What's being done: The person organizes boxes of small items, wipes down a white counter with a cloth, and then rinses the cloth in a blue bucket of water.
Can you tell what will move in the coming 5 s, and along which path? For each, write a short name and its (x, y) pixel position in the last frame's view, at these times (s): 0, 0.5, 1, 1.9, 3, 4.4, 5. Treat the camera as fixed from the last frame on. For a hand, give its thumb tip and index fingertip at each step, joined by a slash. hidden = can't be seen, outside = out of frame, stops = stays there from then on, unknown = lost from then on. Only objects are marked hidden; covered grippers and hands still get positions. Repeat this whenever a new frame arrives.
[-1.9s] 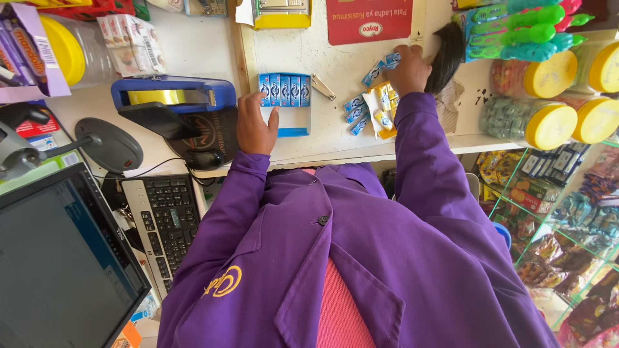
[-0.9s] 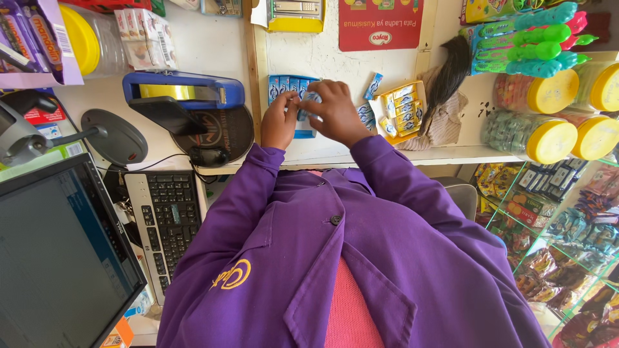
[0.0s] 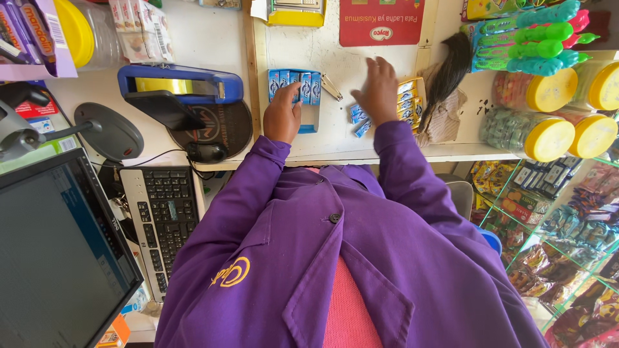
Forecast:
blue gum pack: (355, 82) (324, 83) hidden hidden hidden hidden hidden
blue gum pack: (355, 110) hidden hidden (366, 98) (276, 84) hidden hidden
blue gum pack: (358, 118) hidden hidden (361, 109) (274, 96) hidden hidden
left hand: (298, 106)/(300, 86) (278, 100)/(275, 85) (292, 118)/(287, 96) (317, 120)/(318, 103) (265, 113)/(260, 95) (301, 113)/(302, 68) (310, 114)/(309, 70)
right hand: (351, 93)/(367, 60) (316, 107)/(327, 56) (341, 110)/(343, 90) (351, 125)/(371, 94) (281, 109)/(267, 89) (377, 137)/(370, 119) (369, 145)/(369, 120)

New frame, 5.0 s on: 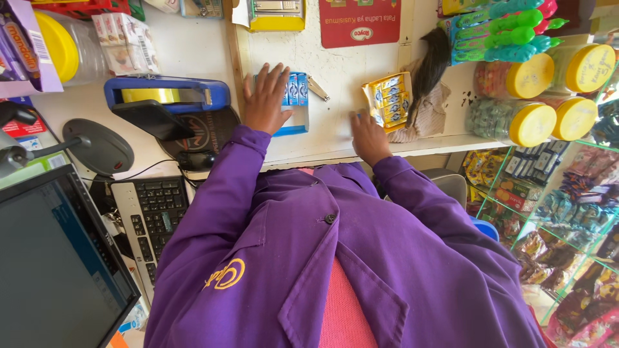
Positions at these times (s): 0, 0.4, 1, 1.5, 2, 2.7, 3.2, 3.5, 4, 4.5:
blue gum display box: (284, 103) (280, 104) (297, 103) (304, 103) stops
blue gum pack: (354, 122) (354, 122) (354, 122) (354, 122) (354, 122) (357, 127) (318, 117) stops
yellow gum pack: hidden hidden hidden hidden hidden (401, 111) (390, 108) (382, 111) (376, 120) (347, 118)
left hand: (294, 114)/(289, 71) (274, 127)/(251, 102) (282, 133)/(276, 112) (283, 135)/(273, 124) (284, 139)/(275, 131) (360, 130)/(375, 108) (332, 132)/(324, 102) (331, 133)/(322, 107) (324, 123)/(319, 112) (322, 114)/(323, 110)
right hand: (355, 141)/(353, 117) (392, 115)/(406, 99) (378, 117)/(405, 98) (378, 113)/(403, 89) (376, 114)/(389, 99) (390, 119)/(398, 104) (379, 118)/(389, 103) (372, 123)/(380, 107) (365, 133)/(372, 116) (345, 135)/(340, 121)

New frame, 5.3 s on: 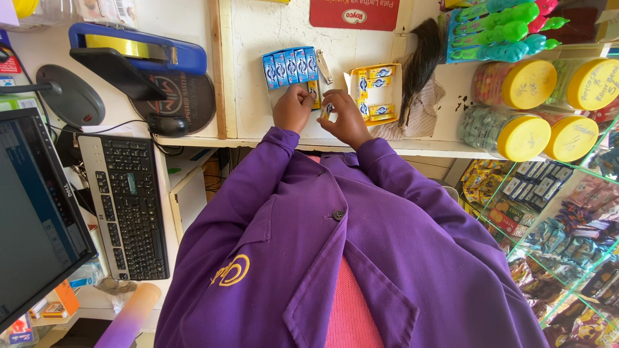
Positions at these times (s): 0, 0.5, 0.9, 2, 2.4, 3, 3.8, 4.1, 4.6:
yellow gum pack: (329, 108) (325, 104) (295, 95) (308, 93) stops
yellow gum pack: hidden hidden (327, 109) (324, 104) (318, 104) (323, 103) (329, 103) (297, 98) (302, 96)
left hand: (314, 98)/(308, 98) (308, 99)/(304, 102) (298, 106)/(295, 97) (300, 101)/(301, 101) (300, 109)/(297, 100) (300, 107)/(297, 96) (307, 110)/(306, 111) (297, 103)/(290, 95) (301, 102)/(293, 97)
right hand: (319, 123)/(324, 110) (318, 122)/(330, 107) (310, 109)/(317, 97) (319, 124)/(321, 99) (315, 122)/(321, 91) (306, 113)/(307, 94) (325, 117)/(335, 104) (312, 110)/(323, 102) (375, 119)/(370, 108)

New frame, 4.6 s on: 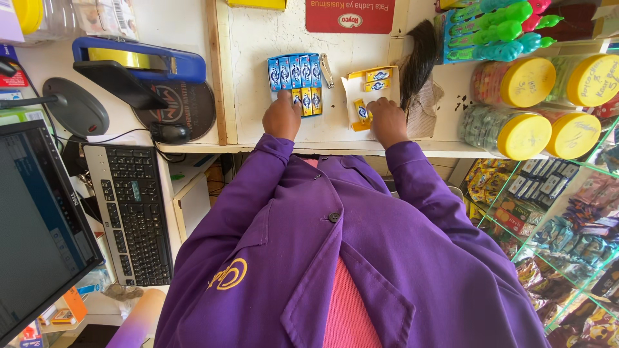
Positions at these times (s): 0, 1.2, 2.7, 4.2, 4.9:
yellow gum pack: hidden (312, 109) (293, 100) stops
yellow gum pack: (362, 111) (362, 111) (359, 108) hidden (372, 93)
yellow gum pack: (378, 75) (378, 75) (378, 75) (371, 76) (368, 86)
right hand: (374, 121)/(368, 111) (310, 113)/(311, 103) (357, 118)/(365, 108) (378, 90)/(372, 79) (371, 107)/(384, 88)

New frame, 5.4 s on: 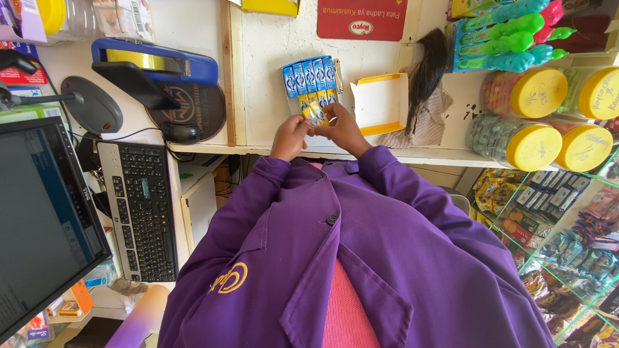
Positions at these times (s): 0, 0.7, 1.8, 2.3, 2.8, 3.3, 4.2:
black feather duster: (427, 73) (427, 73) (427, 73) (427, 73) (427, 73) (427, 74) (335, 123)
yellow gum pack: (322, 118) (324, 112) (308, 116) (298, 119) hidden hidden hidden
left hand: (311, 124)/(312, 127) (293, 114)/(289, 119) (298, 121)/(290, 123) (299, 128)/(291, 127) (297, 124)/(290, 121) (296, 120)/(289, 122) (299, 122)/(290, 117)
right hand: (311, 134)/(323, 115) (326, 119)/(329, 114) (311, 123)/(316, 120) (303, 122)/(300, 119) (381, 109)/(387, 100) (420, 93)/(431, 96) (365, 161)/(375, 156)

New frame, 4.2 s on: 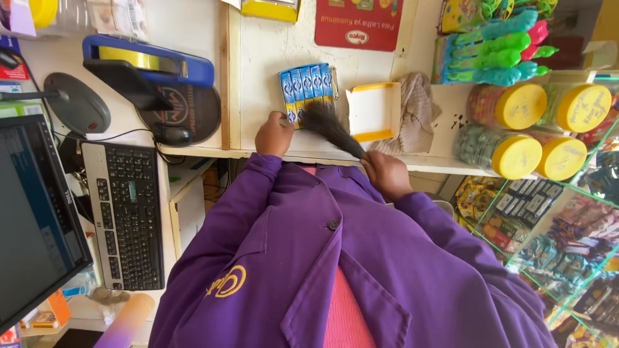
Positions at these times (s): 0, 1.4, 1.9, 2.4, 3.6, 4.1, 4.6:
blue gum display box: (309, 95) (295, 106) (366, 115) (547, 171) (549, 162) stops
yellow gum display box: (373, 112) (373, 112) (373, 112) (373, 112) (293, 110) (291, 118) (291, 118)
silver nail clipper: (335, 83) (335, 83) (335, 83) (335, 83) (335, 83) (324, 61) (223, 38)
black feather duster: (330, 129) (434, 104) stops
left hand: (295, 126)/(286, 121) (273, 127)/(268, 108) (296, 106)/(303, 103) (337, 120)/(337, 116) (277, 141)/(276, 141) (255, 134)/(253, 132) (241, 119)/(240, 118)
right hand: (360, 167)/(369, 162) (320, 128)/(319, 111) (379, 158)/(379, 143) (530, 212)/(532, 202) (351, 102)/(366, 97) (320, 78)/(330, 80) (229, 51)/(237, 46)

